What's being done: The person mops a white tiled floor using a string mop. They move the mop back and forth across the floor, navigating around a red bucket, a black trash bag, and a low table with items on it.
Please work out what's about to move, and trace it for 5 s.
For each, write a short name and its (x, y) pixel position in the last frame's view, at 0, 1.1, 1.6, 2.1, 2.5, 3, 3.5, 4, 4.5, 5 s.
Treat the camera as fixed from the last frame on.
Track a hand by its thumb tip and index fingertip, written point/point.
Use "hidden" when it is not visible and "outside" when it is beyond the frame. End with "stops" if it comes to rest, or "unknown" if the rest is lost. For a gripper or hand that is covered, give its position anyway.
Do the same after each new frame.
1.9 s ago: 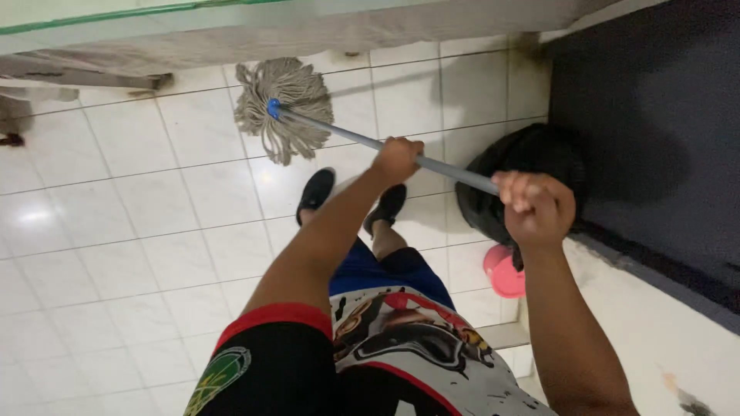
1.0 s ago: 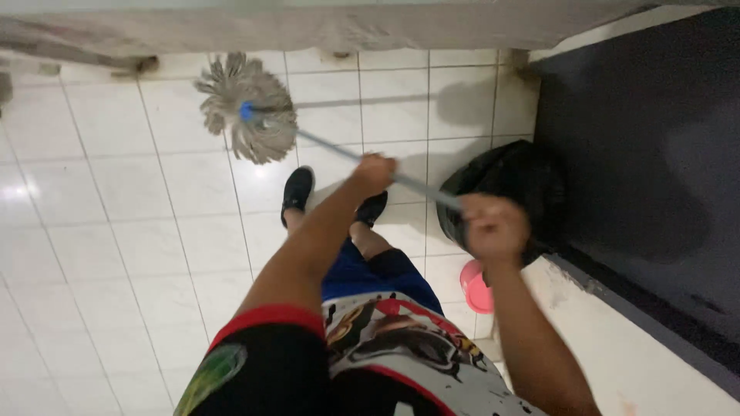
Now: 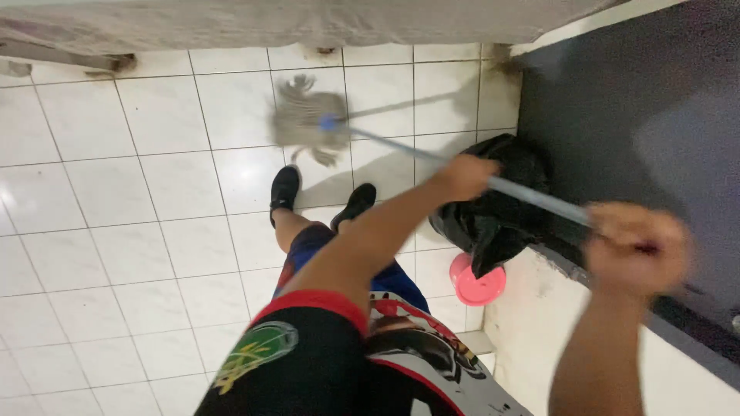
string mop with gray handle: (430, 157) (440, 139) (321, 130) (290, 140) (90, 166) (177, 120) (45, 141) (123, 138) (56, 170) (152, 142)
left hand: (481, 183)/(481, 178) (490, 180)/(491, 175) (385, 146)/(382, 147) (375, 158)/(374, 150) (191, 162)/(191, 162) (272, 128)/(268, 118) (165, 142)/(163, 139) (237, 148)/(238, 145) (173, 168)/(178, 161) (272, 149)/(275, 136)
right hand: (654, 228)/(631, 243) (622, 263)/(605, 279) (474, 184)/(473, 199) (459, 199)/(444, 212) (179, 172)/(183, 182) (281, 148)/(288, 170) (100, 147)/(99, 149) (164, 187)/(182, 199) (78, 204)/(99, 206) (154, 219)/(149, 224)

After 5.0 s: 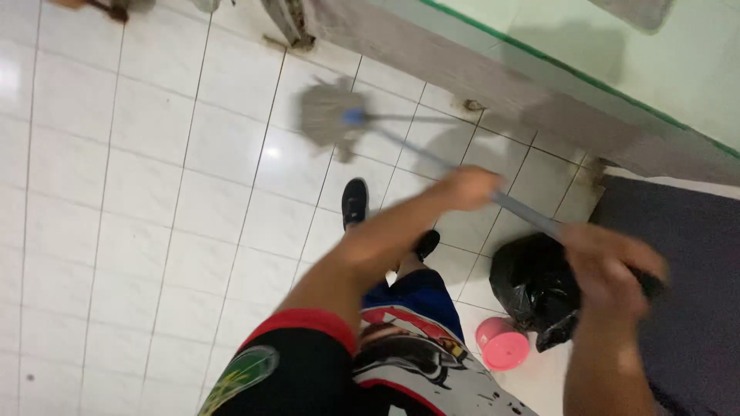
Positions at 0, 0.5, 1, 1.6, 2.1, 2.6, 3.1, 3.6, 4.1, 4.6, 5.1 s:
string mop with gray handle: (439, 162) (369, 165) (461, 220) (362, 225) (482, 235) (320, 220) (412, 251) (266, 256) (406, 330) (352, 302) (332, 311)
left hand: (488, 194)/(491, 184) (417, 190)/(421, 183) (500, 238)/(501, 233) (396, 228)/(393, 224) (523, 260)/(523, 252) (363, 222)/(360, 219) (459, 286)/(454, 282) (318, 259)/(317, 255) (444, 339)/(446, 341) (398, 303)/(396, 297) (390, 321)/(388, 316)
right hand: (598, 266)/(594, 269) (503, 244)/(499, 245) (615, 335)/(610, 339) (477, 300)/(458, 291) (628, 380)/(621, 378) (429, 289)/(422, 290) (497, 415)/(498, 415) (361, 327)/(354, 321) outside outside outside

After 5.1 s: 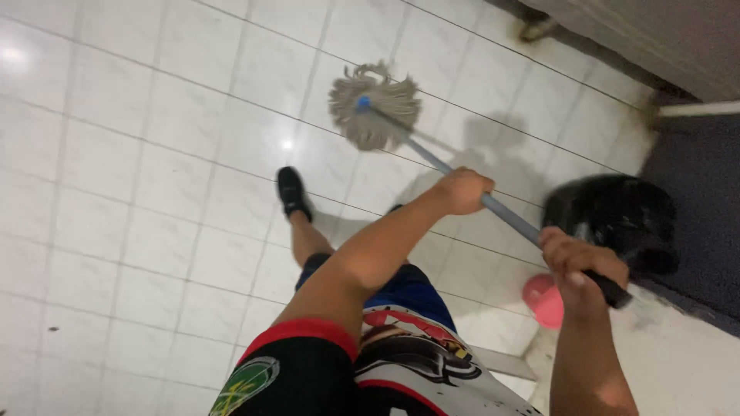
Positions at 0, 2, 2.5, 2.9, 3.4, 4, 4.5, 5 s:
string mop with gray handle: (437, 163) outside outside outside outside outside (106, 7) (173, 63)
left hand: (485, 200)/(480, 197) (332, 19)/(330, 16) outside outside (203, 22)/(200, 15) outside (223, 44)/(223, 49) (275, 95)/(270, 93)
right hand: (567, 274)/(558, 279) outside outside outside outside outside outside/(159, 2) (238, 82)/(235, 104)

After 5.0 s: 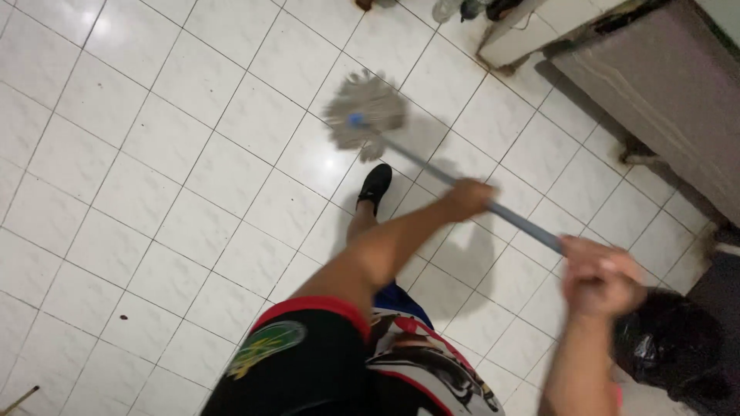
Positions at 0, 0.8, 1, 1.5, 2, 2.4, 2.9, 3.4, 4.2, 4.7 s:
string mop with gray handle: (443, 177) (408, 174) (296, 166) (299, 78) (197, 143) (251, 71) (206, 147) (305, 2) (294, 36) (263, 23)
left hand: (491, 207)/(482, 201) (466, 215)/(459, 210) (364, 190)/(355, 183) (370, 130)/(365, 129) (288, 153)/(281, 153) (338, 106)/(335, 108) (290, 146)/(283, 146) (378, 34)/(373, 41) (367, 42)/(362, 42) (349, 22)/(339, 27)
right hand: (600, 264)/(594, 279) (550, 278)/(544, 290) (417, 199)/(414, 205) (340, 177)/(337, 183) (283, 111)/(280, 119) (306, 125)/(302, 138) (284, 83)/(287, 91) (405, 32)/(409, 50) outside outside

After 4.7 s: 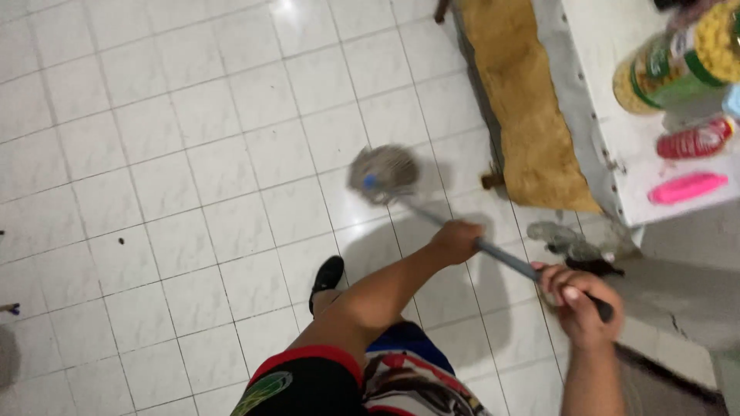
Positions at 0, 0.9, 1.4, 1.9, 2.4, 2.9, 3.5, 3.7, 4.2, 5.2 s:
string mop with gray handle: (434, 218) (409, 198) (409, 151) (344, 119) (361, 85) (352, 72) (428, 28) (388, 52) (327, 6) (289, 2)
left hand: (483, 244)/(474, 241) (446, 232)/(442, 232) (451, 197)/(446, 195) (395, 159)/(388, 160) (415, 130)/(404, 131) (402, 119)/(394, 123) (469, 80)/(466, 78) (437, 91)/(432, 88) (385, 45)/(384, 46) (353, 52)/(350, 46)
right hand: (567, 293)/(566, 299) (517, 277)/(511, 283) (520, 215)/(514, 225) (440, 140)/(439, 152) (441, 119)/(438, 131) (429, 84)/(424, 88) (509, 38)/(510, 53) (492, 31)/(488, 42) outside outside

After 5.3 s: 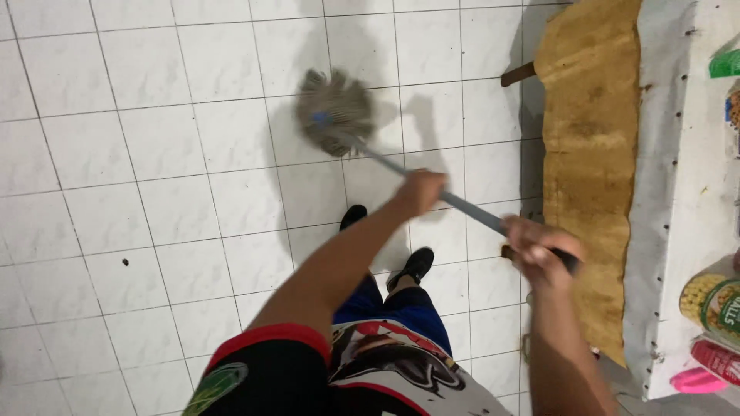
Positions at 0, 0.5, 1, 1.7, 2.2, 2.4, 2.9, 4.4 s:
string mop with gray handle: (397, 169) (413, 174) (355, 171) (397, 165) (402, 167) (439, 164) (349, 170) (492, 267)
left hand: (441, 192)/(440, 192) (452, 204)/(454, 198) (399, 189)/(396, 189) (438, 190)/(436, 190) (441, 194)/(442, 191) (473, 198)/(472, 195) (391, 185)/(388, 184) (517, 279)/(514, 282)
right hand: (528, 254)/(529, 255) (546, 270)/(542, 272) (478, 233)/(475, 237) (529, 250)/(528, 255) (534, 263)/(532, 263) (544, 277)/(543, 287) (472, 228)/(470, 235) (597, 396)/(595, 400)

